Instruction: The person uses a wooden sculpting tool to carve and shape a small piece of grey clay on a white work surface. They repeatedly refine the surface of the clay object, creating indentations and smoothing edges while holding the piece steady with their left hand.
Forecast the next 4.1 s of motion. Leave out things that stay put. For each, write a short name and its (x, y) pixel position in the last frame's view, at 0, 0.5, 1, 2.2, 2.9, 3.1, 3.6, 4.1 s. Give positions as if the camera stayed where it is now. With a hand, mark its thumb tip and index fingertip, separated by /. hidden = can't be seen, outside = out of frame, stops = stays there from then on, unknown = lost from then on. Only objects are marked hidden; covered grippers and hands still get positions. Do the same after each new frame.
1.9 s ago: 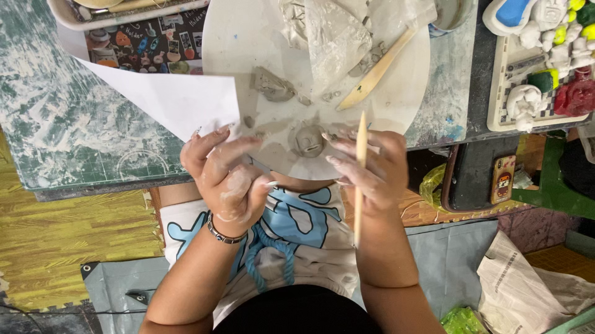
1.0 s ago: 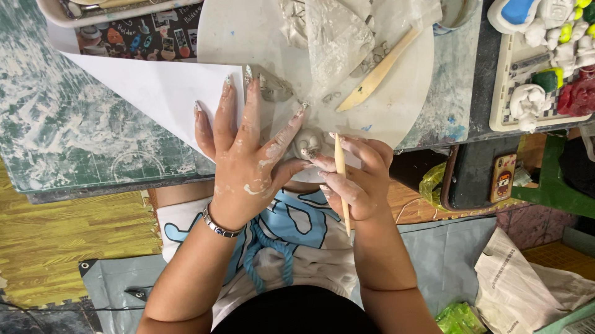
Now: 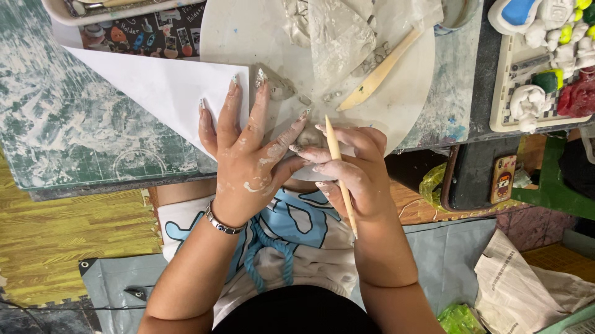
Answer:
pointed wooden sculpting stick: (340, 176) (354, 173) (361, 174) (349, 191) (347, 178) (349, 175) (361, 173) (357, 177)
right hand: (313, 181)/(324, 168) (329, 178)/(336, 163) (340, 178)/(346, 162) (322, 194)/(342, 179) (318, 183)/(333, 165) (320, 183)/(333, 163) (343, 178)/(349, 159) (333, 183)/(340, 165)

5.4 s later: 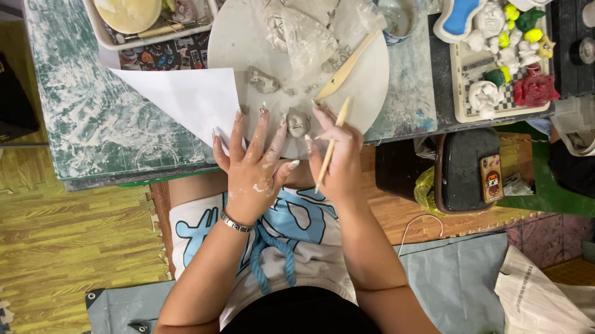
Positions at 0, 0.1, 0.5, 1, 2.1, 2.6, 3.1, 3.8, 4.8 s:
pointed wooden sculpting stick: (333, 144) (328, 146) (317, 144) (326, 154) (379, 157) (365, 168) (351, 165) (355, 166) (350, 165)
small sculpted grey clay piece: (297, 123) (297, 123) (297, 123) (297, 123) (292, 162) (295, 166) (293, 162) (292, 159) (289, 155)
round white turntable: (298, 71) (298, 71) (298, 71) (296, 80) (292, 91) stops
left hand: (296, 160)/(284, 124) (294, 159)/(283, 125) (276, 169)/(268, 131) (253, 180)/(247, 146) (302, 189)/(291, 149) (307, 184)/(300, 154) stops
right hand: (310, 139)/(324, 134) (305, 143)/(319, 134) (284, 147)/(311, 135) (285, 146)/(312, 152) (379, 152)/(360, 142) (332, 167)/(345, 161) (316, 161)/(332, 159) (320, 162)/(335, 160) (314, 160)/(326, 160)

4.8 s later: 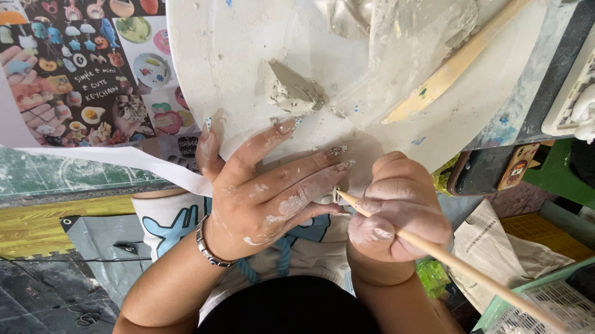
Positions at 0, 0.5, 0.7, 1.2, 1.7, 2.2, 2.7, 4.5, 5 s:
pointed wooden sculpting stick: (439, 254) (449, 249) (470, 223) (460, 218) (456, 205) (446, 214) (459, 232) hidden outside
round white turntable: (351, 48) (351, 48) (351, 48) (351, 48) (351, 48) (358, 38) (358, 41) (389, 61) (389, 61)
left hand: (334, 209)/(340, 169) (333, 207)/(341, 166) (333, 213)/(339, 169) (356, 238)/(352, 211) (286, 153)/(249, 164) (292, 119)/(293, 112) (325, 224)/(306, 138) (291, 195)/(253, 143) (321, 185)/(304, 128)
right hand: (374, 225)/(386, 207) (375, 224)/(382, 205) (422, 220)/(415, 198) (395, 242)/(395, 211) (428, 227)/(419, 189) (423, 236)/(402, 197) (446, 249)/(420, 196) unknown

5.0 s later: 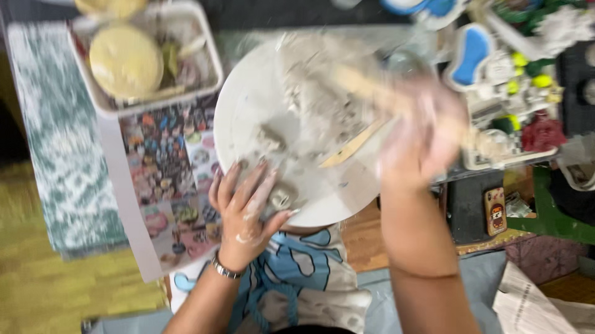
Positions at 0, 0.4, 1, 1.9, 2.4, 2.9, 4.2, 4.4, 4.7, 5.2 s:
pointed wooden sculpting stick: (418, 111) (369, 248) (354, 245) (345, 246) (345, 245) (347, 242) (347, 231) (349, 227) (350, 225) (348, 221)
small sculpted grey clay piece: (281, 196) (298, 214) (290, 213) (287, 215) stops
left hand: (292, 213)/(272, 176) (311, 229)/(298, 195) (306, 227)/(292, 197) (304, 232)/(291, 201) stops
right hand: (412, 106)/(410, 92) (353, 250)/(347, 233) (335, 247)/(331, 230) (326, 244)/(323, 231) (329, 248)/(324, 231) (334, 246)/(328, 228) (331, 232)/(329, 221) (336, 229)/(332, 217) (337, 224)/(333, 216) (334, 222)/(333, 214)

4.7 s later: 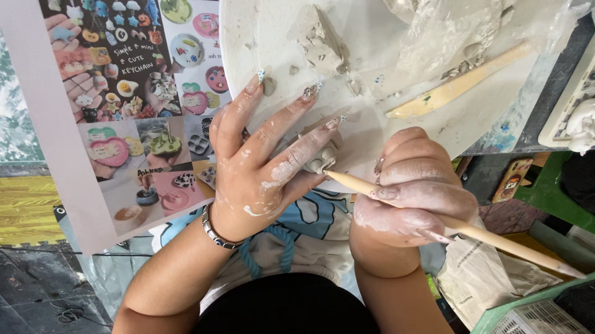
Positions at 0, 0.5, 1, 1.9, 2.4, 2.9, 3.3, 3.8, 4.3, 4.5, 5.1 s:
pointed wooden sculpting stick: (446, 221) (447, 213) (453, 206) (466, 181) (440, 212) (434, 189) (424, 184) (427, 182) (425, 180) (424, 180) (417, 204)
small sculpted grey clay piece: (323, 158) (322, 157) (321, 158) (322, 158) (328, 153) (328, 153) (328, 153) (328, 153) (320, 143) (320, 141) (315, 143)
left hand: (328, 168)/(332, 129) (328, 172)/(330, 132) (328, 171)/(332, 131) (329, 176)/(329, 128) (339, 224)/(334, 205) (290, 192)/(267, 177) (306, 208)/(283, 147) (304, 202)/(285, 147) (317, 195)/(307, 147) (319, 194)/(310, 156) (323, 206)/(316, 194)
right hand: (432, 220)/(404, 185) (427, 214)/(405, 182) (423, 208)/(406, 177) (474, 190)/(436, 166) (441, 239)/(403, 208) (434, 201)/(419, 182) (422, 193)/(409, 172) (428, 192)/(411, 172) (425, 191)/(410, 169) (424, 190)/(406, 170) (411, 213)/(394, 197)

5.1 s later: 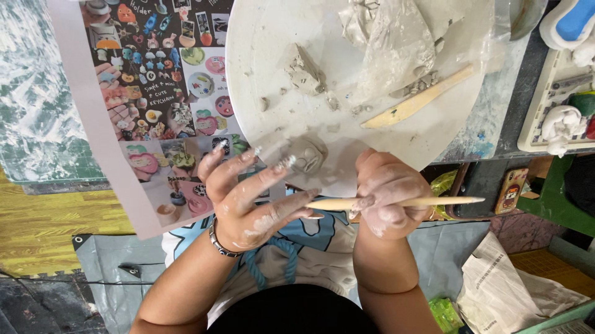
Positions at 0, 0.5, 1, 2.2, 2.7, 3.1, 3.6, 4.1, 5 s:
pointed wooden sculpting stick: (395, 202) (422, 184) (456, 188) (440, 239) (438, 236) (441, 238) (444, 228) (465, 202) (448, 248)
small sculpted grey clay piece: (306, 155) (306, 155) (352, 178) (359, 192) (358, 192) (357, 193) (357, 192) (357, 191) (351, 175)
round white turntable: (356, 67) (356, 67) (359, 65) (348, 78) stops
left hand: (316, 211)/(309, 199) (290, 190)/(267, 181) (353, 203)/(350, 155) (350, 192)/(365, 168) (344, 190)/(363, 167) (350, 193)/(364, 168) (346, 187)/(363, 166) (348, 195)/(362, 167) (355, 249)/(352, 222)
right hand: (390, 210)/(377, 198) (438, 200)/(412, 183) (450, 202)/(449, 182) (421, 236)/(408, 210) (418, 231)/(407, 207) (422, 233)/(409, 208) (429, 225)/(408, 203) (471, 200)/(437, 190) (441, 276)/(413, 240)

